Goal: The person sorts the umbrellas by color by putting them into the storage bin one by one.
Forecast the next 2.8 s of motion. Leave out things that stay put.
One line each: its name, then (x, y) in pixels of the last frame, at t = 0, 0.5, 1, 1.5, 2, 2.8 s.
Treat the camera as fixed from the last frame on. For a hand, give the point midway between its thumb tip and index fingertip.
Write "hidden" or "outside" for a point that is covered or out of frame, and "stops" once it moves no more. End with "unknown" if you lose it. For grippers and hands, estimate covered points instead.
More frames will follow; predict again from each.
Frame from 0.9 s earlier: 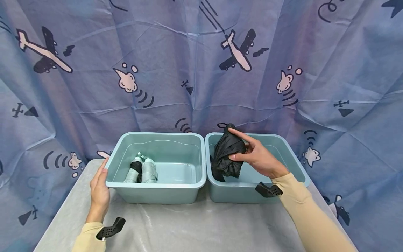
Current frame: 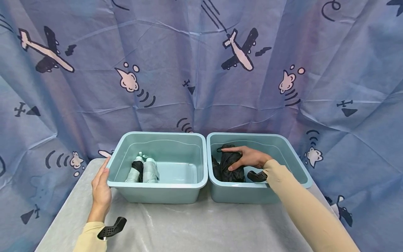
right hand: (232, 160) (233, 162) (233, 166) (233, 168) (231, 167) (235, 159)

